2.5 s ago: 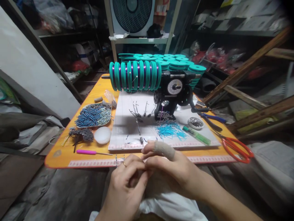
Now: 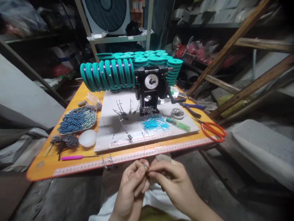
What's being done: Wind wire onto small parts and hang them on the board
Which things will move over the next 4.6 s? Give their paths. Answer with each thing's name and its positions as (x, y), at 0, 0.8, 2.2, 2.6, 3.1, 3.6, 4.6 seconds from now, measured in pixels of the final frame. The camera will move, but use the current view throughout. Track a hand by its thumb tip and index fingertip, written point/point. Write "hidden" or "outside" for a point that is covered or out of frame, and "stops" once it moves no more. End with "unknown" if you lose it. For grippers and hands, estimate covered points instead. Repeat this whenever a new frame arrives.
small blue and metal swivel part: (146, 167) (142, 168) (137, 163) hidden hidden hidden (141, 169)
thin line rig with sinker and beads: (130, 137) (126, 141) (128, 142) (128, 142) (128, 142) (134, 137) (136, 137)
left hand: (145, 165)/(148, 168) (135, 173)/(141, 175) (132, 166)/(136, 170) (137, 170)/(140, 173) (139, 168)/(136, 177) (139, 170)/(140, 176) (139, 168)/(136, 177)
right hand: (153, 172)/(147, 173) (153, 174)/(146, 171) (142, 165)/(139, 163) (141, 151)/(134, 148) (143, 178)/(143, 172) (145, 160)/(138, 155) (147, 177)/(144, 173)

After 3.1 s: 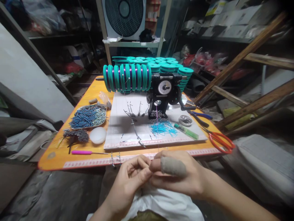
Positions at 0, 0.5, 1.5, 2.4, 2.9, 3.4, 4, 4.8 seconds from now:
thin line rig with sinker and beads: (141, 142) (146, 139) (148, 138) (147, 139) (147, 140) (143, 140) (140, 144) (144, 139)
right hand: (155, 179)/(154, 173) (158, 162)/(151, 156) (159, 178)/(155, 174) (156, 190)/(149, 174) (155, 173)/(151, 170) (156, 174)/(151, 169) (154, 168)/(150, 168) (152, 191)/(151, 176)

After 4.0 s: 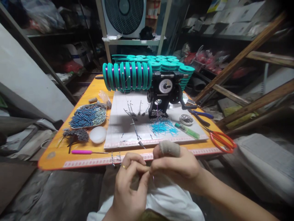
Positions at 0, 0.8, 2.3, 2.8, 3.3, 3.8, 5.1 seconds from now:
small blue and metal swivel part: hidden hidden hidden hidden (146, 165) (151, 159) (147, 158)
thin line rig with sinker and beads: (141, 144) (145, 139) (144, 143) (146, 138) (146, 136) (150, 132) (140, 138)
left hand: (148, 172)/(149, 176) (148, 169)/(145, 178) (152, 171)/(156, 177) (145, 174)/(153, 170) (142, 169)/(145, 172) (134, 157)/(135, 159) (145, 161)/(148, 156)
right hand: (156, 169)/(151, 168) (153, 192)/(152, 176) (160, 167)/(156, 167) (156, 156)/(150, 153) (153, 169)/(147, 162) (158, 160)/(156, 158) (153, 161)/(150, 158)

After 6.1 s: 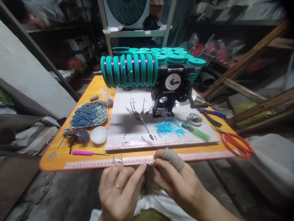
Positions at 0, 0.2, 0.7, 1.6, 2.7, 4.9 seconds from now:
small blue and metal swivel part: (150, 165) (150, 168) (156, 175) hidden (139, 177) hidden
thin line rig with sinker and beads: (151, 137) (147, 140) (146, 144) (128, 151) (133, 147) (125, 141)
left hand: (139, 172)/(145, 166) (144, 175)/(149, 171) (146, 178)/(152, 176) (101, 175)/(100, 172) (132, 187)/(134, 182) unknown
right hand: (157, 170)/(155, 160) (159, 173)/(157, 165) (165, 179)/(160, 174) (133, 192)/(129, 191) (145, 180)/(141, 179) (162, 180)/(155, 168)

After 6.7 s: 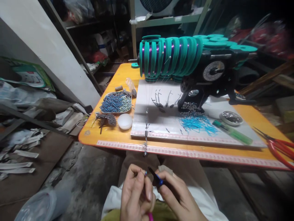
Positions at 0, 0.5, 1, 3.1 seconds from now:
small blue and metal swivel part: (146, 174) (146, 172) (142, 177) (133, 165)
pink-handled hook tool: (150, 217) (149, 210) hidden (143, 207)
left hand: (140, 171)/(143, 176) (140, 171)/(142, 171) (134, 175)/(137, 177) (129, 166)/(132, 166)
right hand: (161, 187)/(154, 183) (154, 190)/(152, 187) unknown

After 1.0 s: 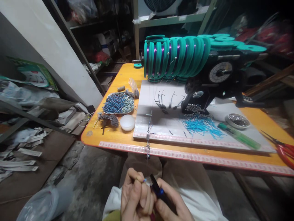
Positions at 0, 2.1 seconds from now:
small blue and metal swivel part: (146, 180) (136, 168)
left hand: (137, 178)/(140, 181) (132, 169)/(135, 169)

